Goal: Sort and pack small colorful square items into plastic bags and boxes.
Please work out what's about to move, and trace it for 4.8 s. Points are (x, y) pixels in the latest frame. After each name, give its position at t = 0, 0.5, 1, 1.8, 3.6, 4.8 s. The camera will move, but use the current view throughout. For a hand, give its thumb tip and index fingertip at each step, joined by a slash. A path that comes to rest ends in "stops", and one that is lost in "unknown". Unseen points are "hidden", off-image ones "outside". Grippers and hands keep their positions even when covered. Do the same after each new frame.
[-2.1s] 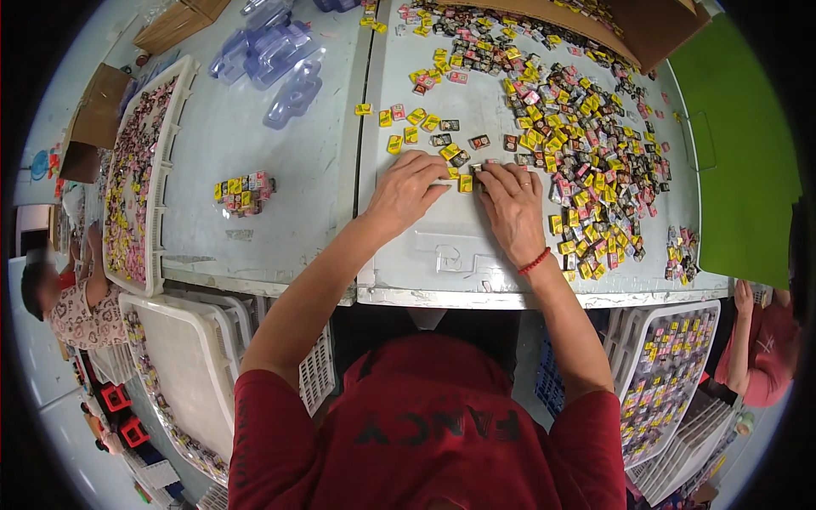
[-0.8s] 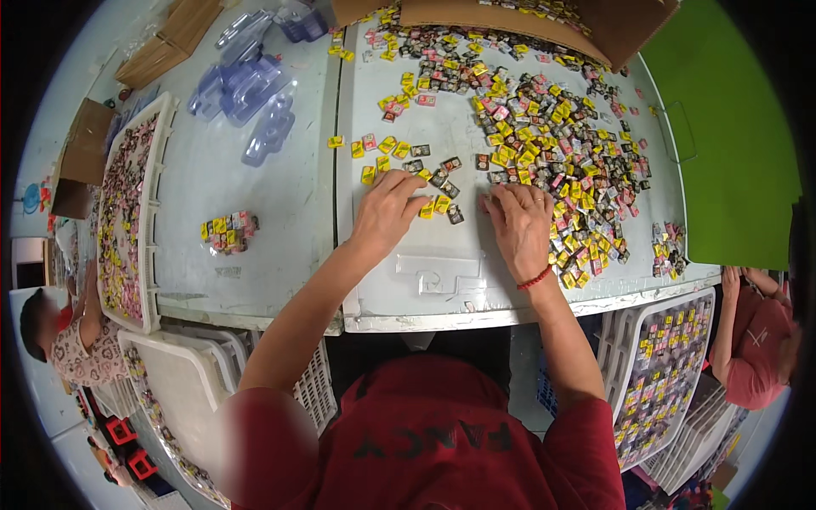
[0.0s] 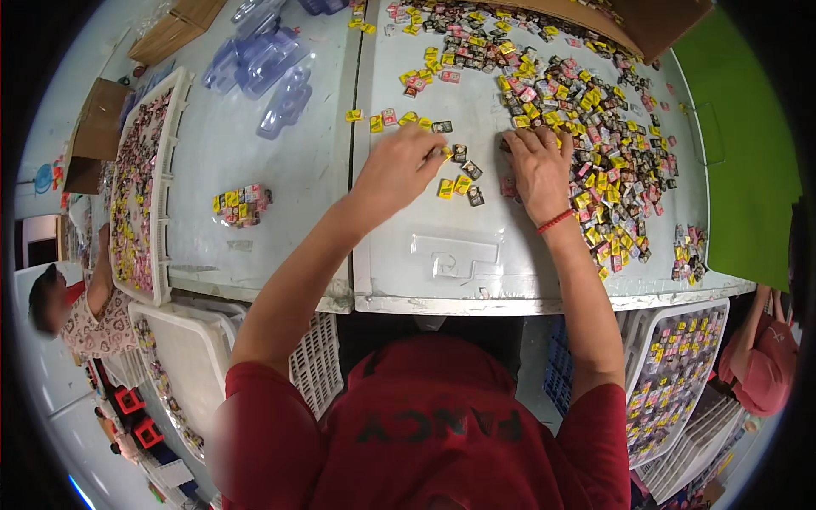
yellow square item: (463, 185) (461, 186) (470, 196) (478, 201) (440, 248) hidden
yellow square item: (445, 189) (449, 190) (458, 195) (466, 203) (430, 247) hidden
black square item: (474, 196) (474, 196) (480, 200) (490, 204) (453, 251) hidden
brown square item: (435, 153) (437, 191) hidden hidden hidden (411, 242)
brown square item: (505, 144) (491, 201) (492, 202) (499, 204) (465, 248) hidden
pink square item: hidden hidden hidden hidden (517, 199) (481, 249)
left hand: (439, 154)/(441, 143) (442, 205)/(446, 174) (462, 209)/(469, 181) (465, 213)/(472, 192) (432, 253)/(436, 229) (477, 252)/(477, 243)
right hand: (515, 152)/(511, 133) (502, 210)/(499, 190) (499, 215)/(500, 200) (501, 218)/(501, 200) (476, 251)/(481, 239) (512, 231)/(515, 219)

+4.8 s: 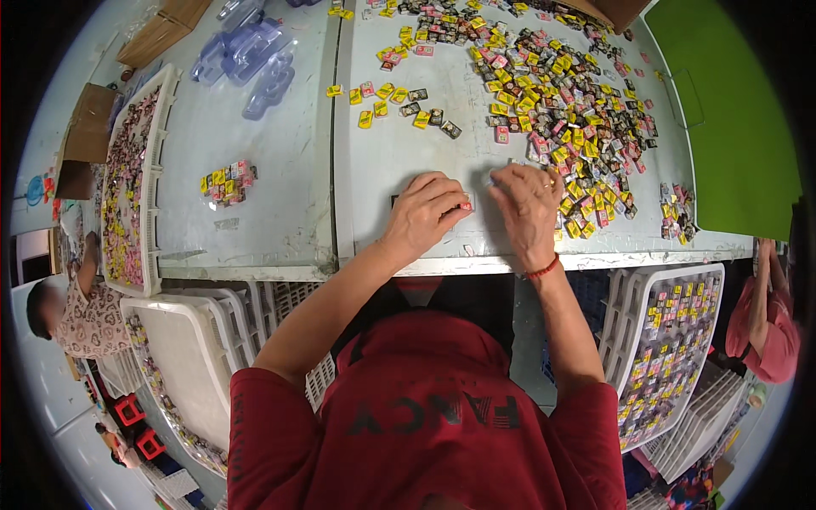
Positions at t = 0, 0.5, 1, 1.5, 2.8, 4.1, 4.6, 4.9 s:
white square item: (513, 164) (464, 197) stops
yellow square item: (421, 120) (421, 120) (421, 120) (427, 132) (426, 153) hidden hidden (421, 214)
black square item: (450, 130) (450, 130) (450, 130) (454, 133) (447, 143) (430, 223) (436, 216) (434, 215)
pink square item: hidden hidden hidden hidden (490, 143) (449, 224) (448, 210) (446, 212)
left hand: (463, 212)/(461, 202) (453, 208)/(454, 201) (437, 172)/(438, 162) (425, 142)/(428, 126) (426, 161)/(426, 146) (424, 235)/(426, 220) (427, 229)/(427, 219) (425, 236)/(426, 222)
right hand: (496, 189)/(498, 176) (471, 212)/(470, 202) (483, 201)/(489, 181) (463, 148)/(461, 131) (492, 144)/(496, 135) (455, 229)/(454, 214) stops

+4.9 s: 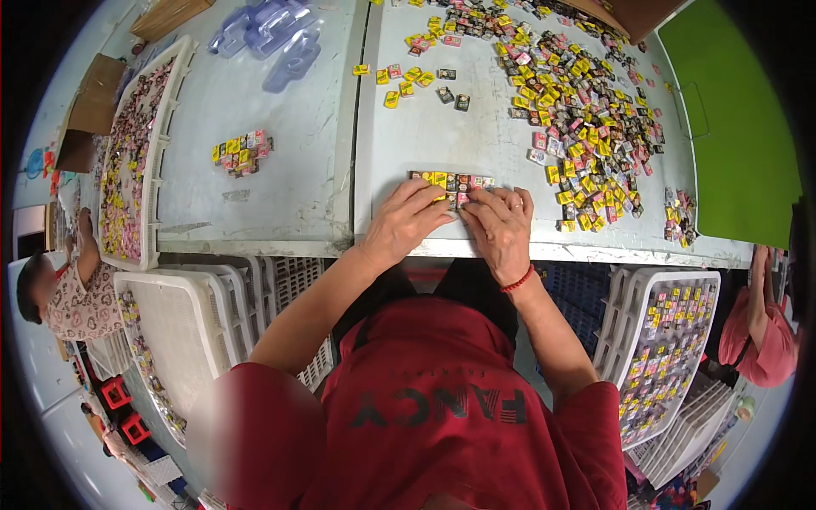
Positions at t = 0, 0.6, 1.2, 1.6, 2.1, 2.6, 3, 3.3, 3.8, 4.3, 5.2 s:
clear plastic blister tray: (451, 189) (449, 186) (286, 140) (254, 145) (252, 151) (252, 147) (258, 157) (186, 264) (218, 441) (236, 438) (226, 461)
filled blister pack: (242, 153) (242, 153) (242, 153) (242, 153) (259, 155) (259, 150) (263, 157) (190, 263) (220, 437) (238, 434) (229, 456)
left hand: (442, 219)/(445, 205) (391, 182)/(388, 165) (248, 143)/(246, 134) (223, 150)/(218, 149) (235, 176)/(262, 172) (232, 155)/(258, 156) (249, 161)/(264, 162) (191, 261)/(206, 253) (212, 433)/(217, 431) (238, 443)/(240, 439) (213, 427)/(209, 444)
right hand: (468, 212)/(471, 205) (506, 193)/(509, 181) (344, 133)/(346, 111) (289, 124)/(295, 104) (246, 136)/(271, 130) (251, 130)/(272, 129) (259, 132)/(278, 126) (198, 178)/(227, 168) (265, 194)/(284, 187) (279, 185)/(292, 177) (287, 184)/(297, 179)

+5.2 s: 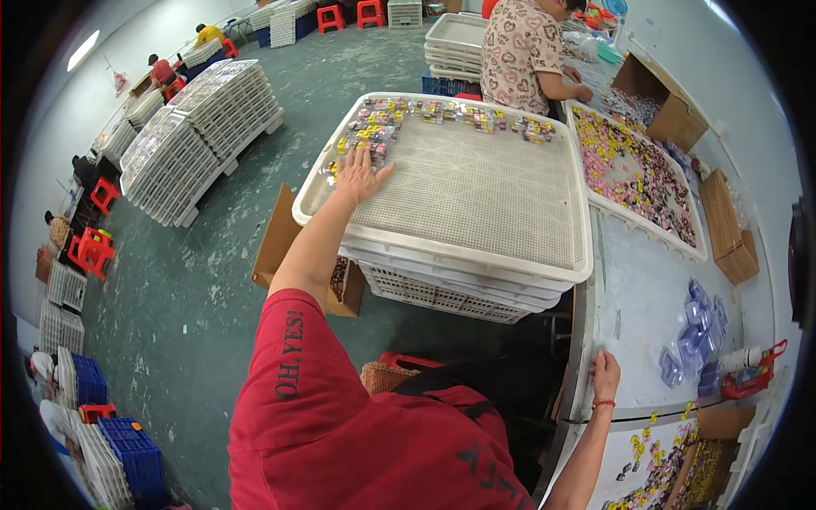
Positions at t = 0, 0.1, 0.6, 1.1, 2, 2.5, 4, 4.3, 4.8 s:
clear plastic blister tray: (354, 168) (353, 170) (373, 164) (373, 164) (373, 164) (373, 164) hidden hidden hidden
bluish empty blister trays: (671, 366) (671, 366) (671, 366) (671, 366) (660, 388) (664, 382) (692, 403) stops
large cardboard box of colorful squares: (701, 465) (701, 465) (701, 465) (701, 465) (701, 465) (701, 465) (694, 486) stops
left hand: (392, 167)/(365, 143) (392, 170)/(364, 148) (424, 161)/(413, 131) (645, 346)/(658, 333) (648, 386)/(664, 373) (635, 378)/(641, 377) (687, 452)/(694, 440) (683, 457)/(688, 447) (657, 482)/(661, 478)
right hand: (600, 352)/(596, 353) (600, 353)/(596, 355) (594, 363)/(601, 358) (569, 394)/(590, 389) (576, 394)/(596, 390) (576, 398)/(593, 394) (682, 496)/(685, 498) (671, 494)/(673, 496) (661, 493)/(670, 488)

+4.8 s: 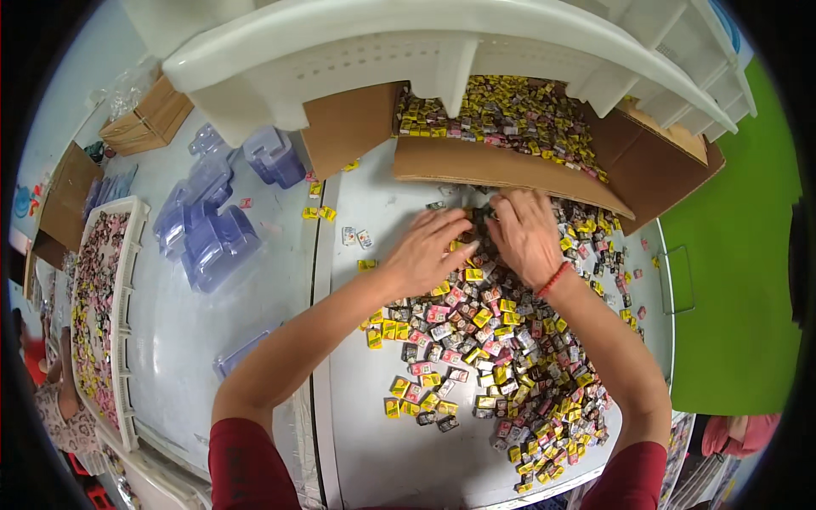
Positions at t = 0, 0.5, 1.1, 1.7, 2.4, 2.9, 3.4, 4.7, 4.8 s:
large cardboard box of colorful squares: (510, 134) (497, 135) (487, 100) (493, 84) (511, 60) (505, 75) (486, 92) (502, 103) (501, 103)
left hand: (464, 248)/(461, 225) (387, 223)/(387, 217) (339, 195)/(321, 175) (365, 183)/(350, 157) (388, 129)/(383, 106) (480, 199)/(488, 181) (470, 116)/(460, 100) (517, 117)/(506, 120) (514, 115)/(503, 120)
right hand: (494, 219)/(487, 197) (491, 188)/(482, 168) (496, 116)/(509, 111) (509, 94)/(522, 88) (527, 61)/(544, 61) (523, 67)/(542, 66) (521, 85)/(543, 87) (540, 162)/(532, 150) (541, 160)/(538, 146)

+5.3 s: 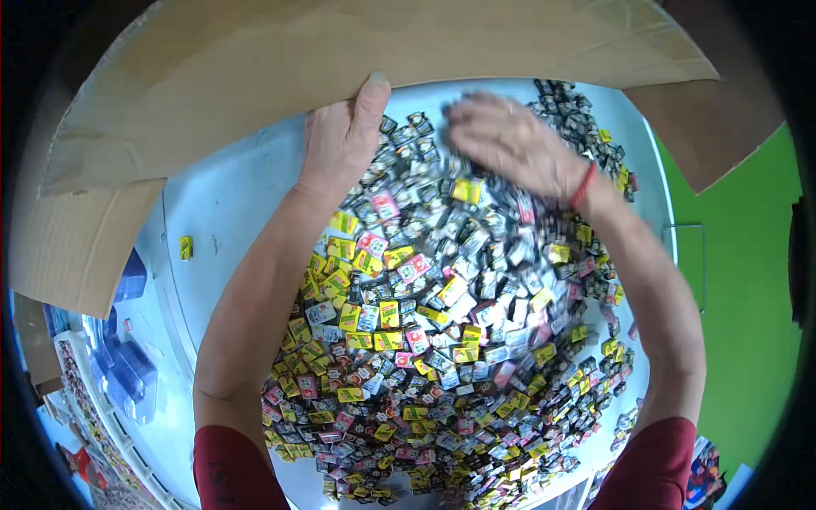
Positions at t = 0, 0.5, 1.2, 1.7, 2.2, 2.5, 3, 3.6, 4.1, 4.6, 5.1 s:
large cardboard box of colorful squares: (370, 45) (375, 44) (328, 92) (441, 146) (431, 296) (431, 296) (431, 296) (380, 179) (351, 247) stops
left hand: (383, 77)/(372, 86) (377, 83)/(374, 101) (460, 153)/(452, 113) (533, 275)/(517, 213) (307, 303)/(274, 234) (217, 301)/(205, 241) (133, 190)/(126, 163) (269, 183)/(236, 145) (303, 106)/(250, 83) (303, 76)/(293, 46) (321, 131)/(334, 121)
right hand: (466, 156)/(451, 134) (546, 96)/(546, 79) (529, 192)/(532, 139) (561, 219)/(572, 149) unknown

